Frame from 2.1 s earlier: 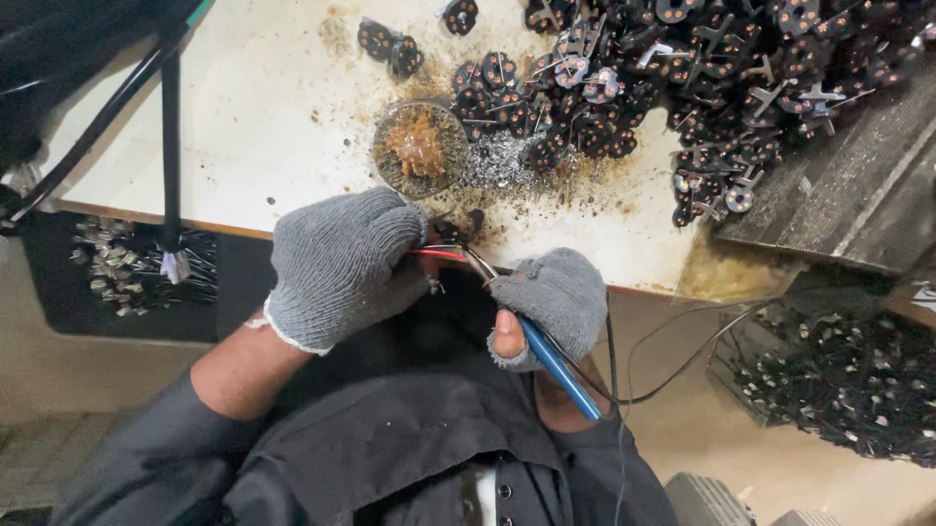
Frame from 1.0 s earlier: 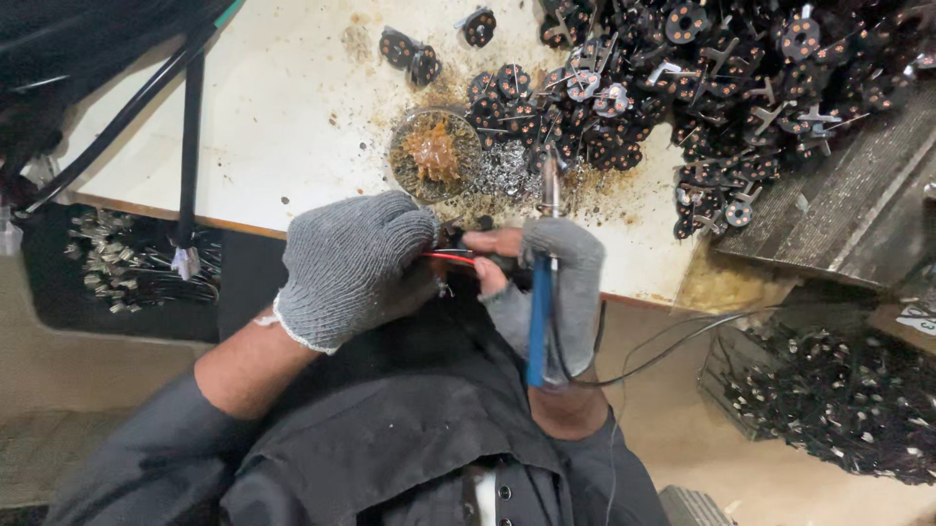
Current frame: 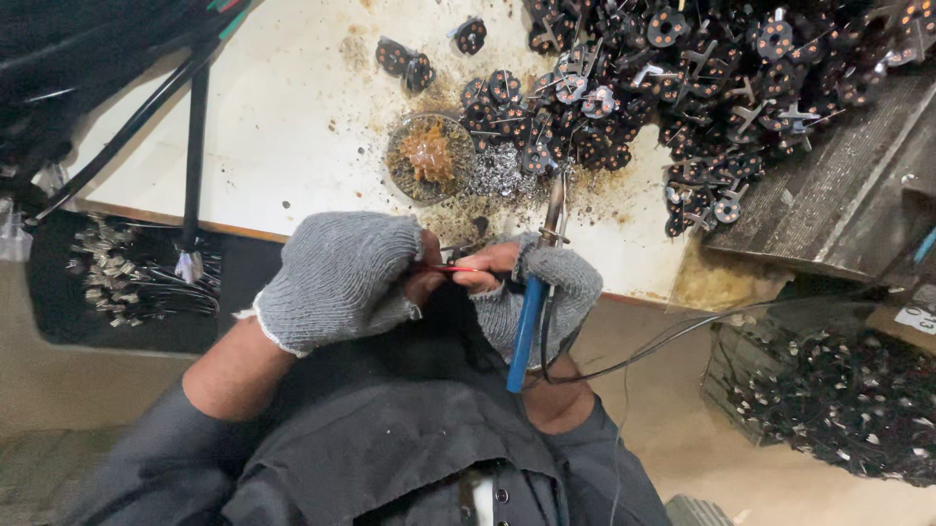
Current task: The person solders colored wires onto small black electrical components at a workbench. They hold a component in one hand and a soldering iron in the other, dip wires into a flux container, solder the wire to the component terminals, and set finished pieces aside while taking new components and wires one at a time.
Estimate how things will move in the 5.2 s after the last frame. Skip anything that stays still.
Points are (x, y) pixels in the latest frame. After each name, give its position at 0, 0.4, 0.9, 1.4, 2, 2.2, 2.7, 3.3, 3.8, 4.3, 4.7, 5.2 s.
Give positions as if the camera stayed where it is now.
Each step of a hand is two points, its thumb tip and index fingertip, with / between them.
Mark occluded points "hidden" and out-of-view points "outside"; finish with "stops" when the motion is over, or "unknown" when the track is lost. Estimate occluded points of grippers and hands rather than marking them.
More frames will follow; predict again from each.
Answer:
blue-handled soldering iron: (537, 283) (542, 283) (551, 321) (575, 295) (577, 245) (574, 248) (556, 289) (502, 305) (512, 251) (502, 254) (502, 254) (516, 286)
black cable with colored wires: (433, 267) (446, 267) (431, 296) (345, 237) (355, 108) (358, 111) (365, 285) (428, 304) (417, 228) (431, 232) stops
small round black component: hidden hidden (439, 236) (346, 148) (367, 15) (365, 17) (414, 228) (435, 214) (449, 203) (441, 222) (440, 220) (444, 230)
left hand: (433, 282)/(422, 265) (434, 282)/(423, 266) (431, 334)/(440, 308) (391, 242)/(359, 248) (403, 120)/(369, 123) (401, 125)/(370, 130) (397, 321)/(370, 298) (425, 344)/(407, 323) (429, 260)/(410, 239) (430, 259)/(414, 229) (428, 262)/(415, 231) (435, 251)/(422, 236)
right hand: (460, 268)/(526, 260) (465, 273)/(538, 262) (474, 314)/(537, 297) (501, 268)/(547, 258) (510, 227)/(567, 218) (507, 227)/(558, 219) (476, 274)/(525, 264) (451, 285)/(460, 274) (454, 239)/(478, 242) (444, 248)/(462, 239) (448, 249)/(462, 229) (455, 302)/(481, 253)

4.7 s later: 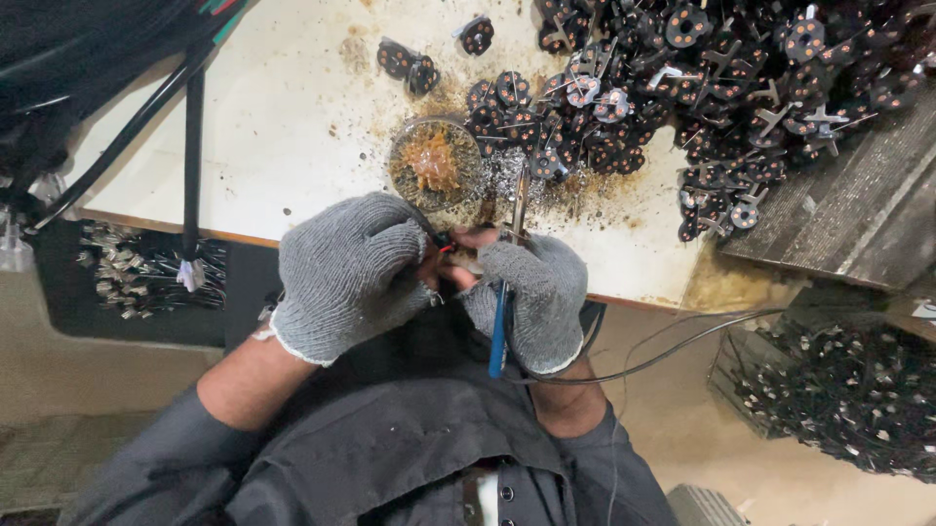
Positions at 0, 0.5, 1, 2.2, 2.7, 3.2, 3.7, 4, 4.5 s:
blue-handled soldering iron: (507, 276) (521, 314) (510, 329) (513, 336) (509, 330) (510, 329) (524, 328) (556, 302) (516, 280)
left hand: (431, 285)/(417, 255) (438, 274)/(424, 261) (433, 272)/(421, 250) (433, 269)/(419, 256) (436, 267)/(423, 250) (433, 263)/(420, 253) (431, 259)/(417, 250) (433, 262)/(418, 257) (427, 279)/(418, 254)
right hand: (451, 270)/(466, 251) (457, 331)/(485, 278) (477, 322)/(485, 299) (484, 327)/(485, 303) (481, 318)/(480, 297) (482, 318)/(482, 294) (492, 324)/(504, 298) (513, 315)/(533, 268) (458, 263)/(482, 248)

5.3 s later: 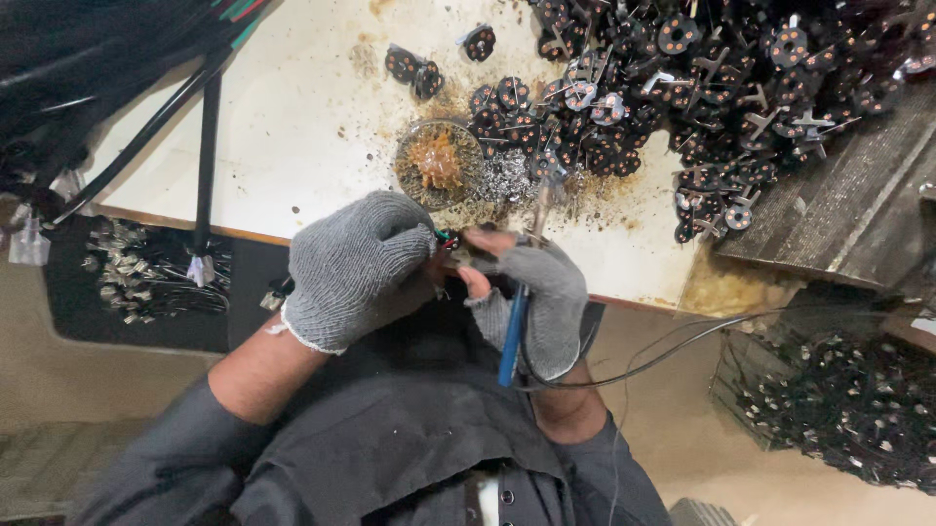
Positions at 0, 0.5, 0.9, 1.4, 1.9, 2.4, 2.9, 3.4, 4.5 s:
blue-handled soldering iron: (524, 286) (514, 272) (511, 268) (510, 266) (522, 273) (508, 258) (523, 263) (509, 331) (508, 326)
right hand: (465, 266)/(485, 258) (462, 257)/(473, 239) (458, 253)/(470, 239) (457, 250)/(470, 242) (467, 261)/(487, 249) (452, 250)/(486, 237) (461, 254)/(480, 244) (476, 325)/(479, 304) (484, 316)/(485, 294)

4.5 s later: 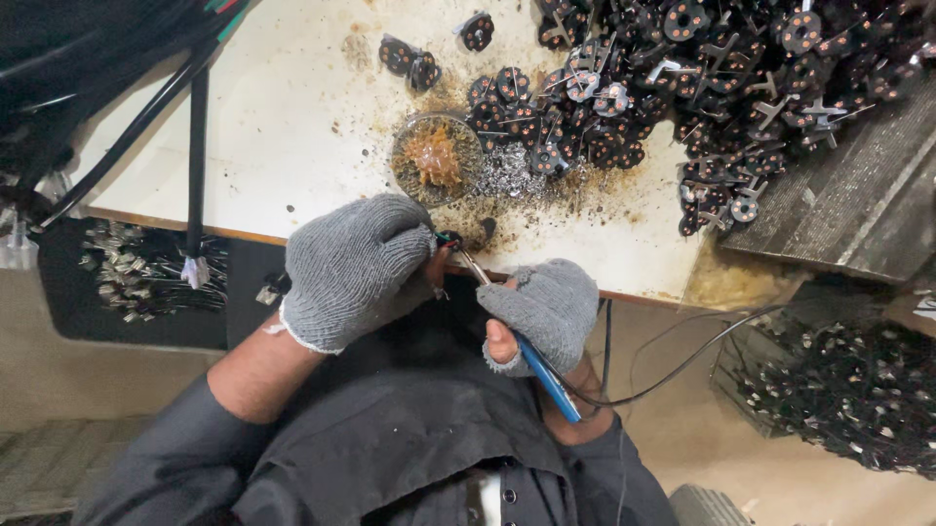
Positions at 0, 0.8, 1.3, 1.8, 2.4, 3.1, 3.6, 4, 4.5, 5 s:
blue-handled soldering iron: (512, 327) (516, 331) (527, 327) (537, 279) (535, 261) (526, 285) (531, 284) (591, 285) (576, 288) (629, 235)
black cable with colored wires: (437, 241) (438, 246) (438, 242) (440, 245) (440, 243) (440, 247) (442, 259) (368, 285) hidden hidden
small round black component: (449, 240) (450, 244) (450, 241) (452, 243) (452, 239) (452, 244) (467, 259) (497, 248) hidden hidden
left hand: (445, 258)/(424, 254) (446, 259)/(425, 252) (446, 253)/(427, 249) (450, 252)/(428, 253) (441, 260)/(425, 249) (440, 267)/(427, 245) (430, 278)/(431, 252) (329, 305)/(325, 278) outside outside/(599, 519)
right hand: (487, 317)/(488, 294) (489, 319)/(485, 298) (494, 312)/(494, 290) (520, 274)/(511, 252) (473, 247)/(483, 233) (473, 258)/(474, 243) (480, 261)/(490, 248) (516, 262)/(574, 247) (506, 276)/(534, 263) (553, 210)/(593, 186)

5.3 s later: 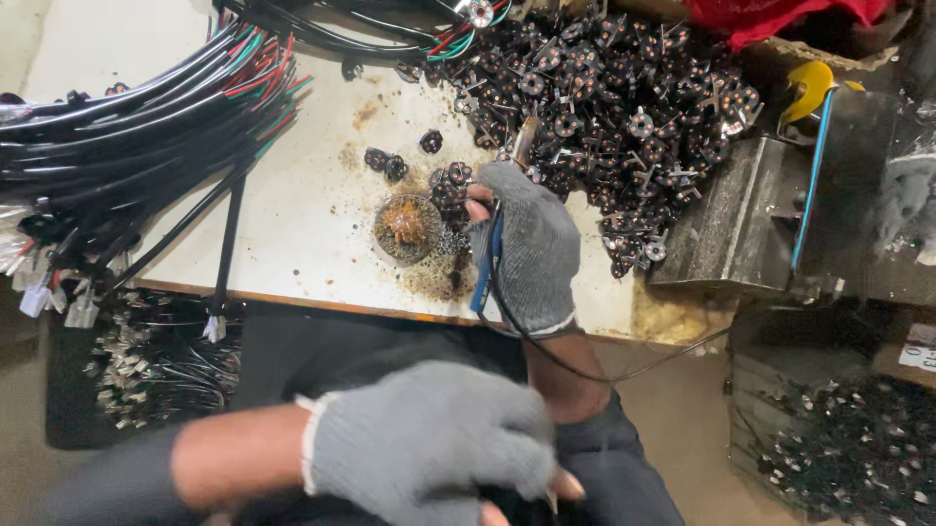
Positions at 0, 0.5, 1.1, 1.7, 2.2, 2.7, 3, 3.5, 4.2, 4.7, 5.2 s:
blue-handled soldering iron: (499, 216) (505, 327) (498, 315) (503, 315) (504, 309) (502, 306) (499, 305) (503, 310) (507, 320) (509, 329) (495, 297)
small round black component: hidden (429, 333) (431, 319) (433, 311) (433, 317) (431, 314) (431, 310) (434, 316) (433, 325) (437, 324) (428, 296)
left hand: (503, 511)/(516, 475) (420, 363)/(423, 312) (434, 340)/(434, 312) (436, 320)/(433, 294) (439, 330)/(435, 299) (436, 330)/(437, 294) (437, 324)/(437, 294) (434, 332)/(436, 304) (427, 342)/(430, 313) (436, 339)/(418, 315) (418, 310)/(413, 299)
right hand: (471, 207)/(494, 177) (445, 332)/(470, 308) (438, 322)/(457, 312) (443, 312)/(470, 306) (444, 318)/(491, 289) (439, 320)/(470, 295) (439, 308)/(484, 287) (445, 319)/(495, 294) (444, 323)/(453, 317) (453, 342)/(460, 333) (463, 286)/(465, 270)

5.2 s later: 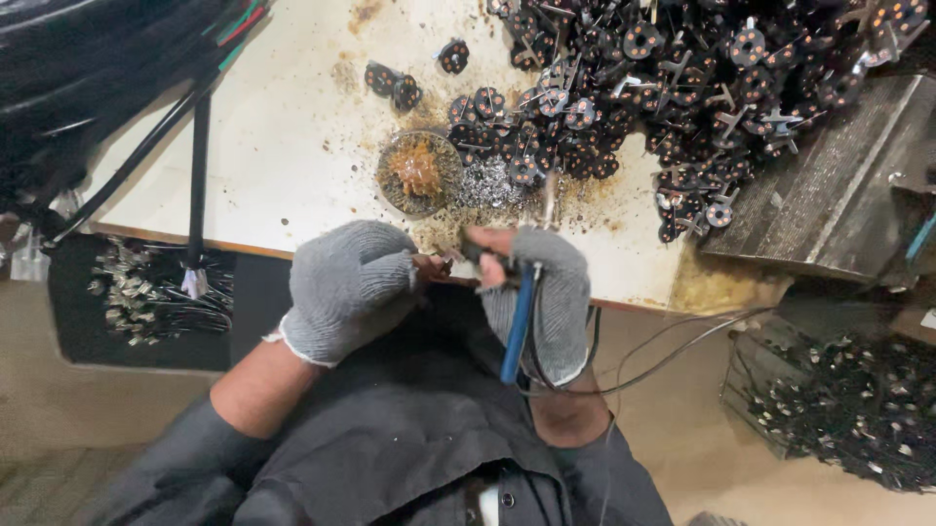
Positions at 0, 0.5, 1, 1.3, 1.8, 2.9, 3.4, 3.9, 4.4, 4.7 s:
blue-handled soldering iron: (528, 276) (525, 280) (501, 279) (554, 294) (535, 284) (552, 289) (548, 290) stops
small round black component: (443, 264) (460, 243) stops
black cable with colored wires and white plug: (199, 171) (199, 171) (185, 129) (375, 293) (431, 285) (440, 272) (428, 280) stops
left hand: (431, 282)/(426, 272) (280, 208)/(266, 208) (195, 149)/(159, 145) (331, 311)/(330, 295) (440, 307)/(433, 282) (443, 292)/(433, 279) (448, 304)/(441, 270) (446, 308)/(433, 282) (436, 300)/(426, 281) (437, 306)/(428, 282)
right hand: (488, 258)/(493, 240) (463, 264)/(501, 258) (438, 260)/(471, 249) (469, 283)/(492, 262) (452, 287)/(483, 270) (471, 286)/(539, 265) (472, 297)/(522, 273) (476, 292)/(541, 265) (469, 293)/(541, 259) (471, 293)/(535, 264)

